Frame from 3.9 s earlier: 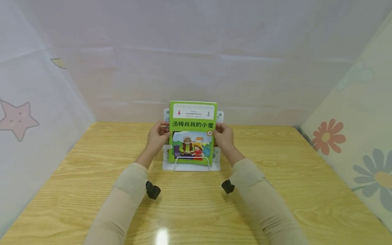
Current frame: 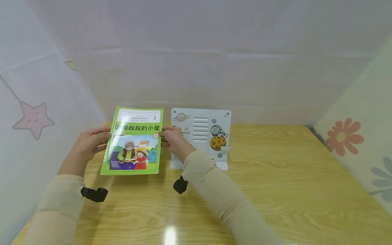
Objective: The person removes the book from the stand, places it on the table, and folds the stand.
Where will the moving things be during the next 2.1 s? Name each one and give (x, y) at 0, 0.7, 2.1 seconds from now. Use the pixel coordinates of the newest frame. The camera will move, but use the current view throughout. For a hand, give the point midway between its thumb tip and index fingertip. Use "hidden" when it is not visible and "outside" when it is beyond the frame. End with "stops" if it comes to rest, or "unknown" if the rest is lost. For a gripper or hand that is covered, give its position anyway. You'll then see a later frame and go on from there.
green children's book: (135, 139) (131, 152) (131, 162)
left hand: (114, 132) (114, 145) (113, 152)
right hand: (161, 131) (157, 147) (157, 155)

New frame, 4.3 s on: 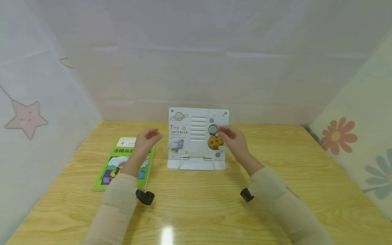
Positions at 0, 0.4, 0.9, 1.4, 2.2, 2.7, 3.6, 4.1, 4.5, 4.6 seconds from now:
left hand: (163, 133) (169, 139) (180, 143) (181, 142) (180, 144) (181, 149) (184, 158) (181, 159) (184, 161) (185, 161)
right hand: (223, 131) (234, 137) (226, 143) (224, 143) (225, 142) (227, 141) (226, 136) (226, 134) (224, 132) (222, 131)

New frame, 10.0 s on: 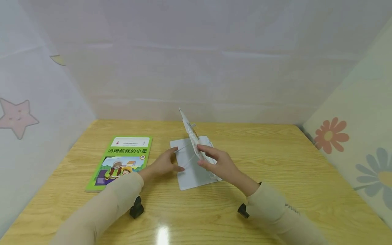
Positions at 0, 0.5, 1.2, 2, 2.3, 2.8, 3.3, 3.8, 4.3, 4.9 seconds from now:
white folding book stand with space drawings: (197, 153) (196, 153) (201, 153) (205, 152) (207, 152) (208, 152) (207, 152) (206, 152) (203, 153) (196, 154)
right hand: (202, 154) (202, 156) (211, 154) (224, 152) (229, 151) (229, 151) (228, 152) (225, 153) (218, 153) (209, 157)

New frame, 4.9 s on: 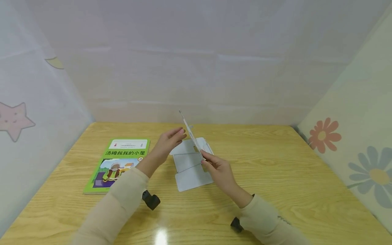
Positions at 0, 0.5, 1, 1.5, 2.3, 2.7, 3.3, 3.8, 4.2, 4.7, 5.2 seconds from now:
white folding book stand with space drawings: (194, 154) (191, 154) (188, 155) (186, 157) (185, 160) stops
left hand: (186, 130) (181, 134) (171, 144) (164, 153) (160, 162) (160, 167) stops
right hand: (205, 158) (196, 164) (187, 171) (181, 178) (177, 185) (182, 182) (211, 164) (220, 172) (219, 175) (216, 177) (216, 175)

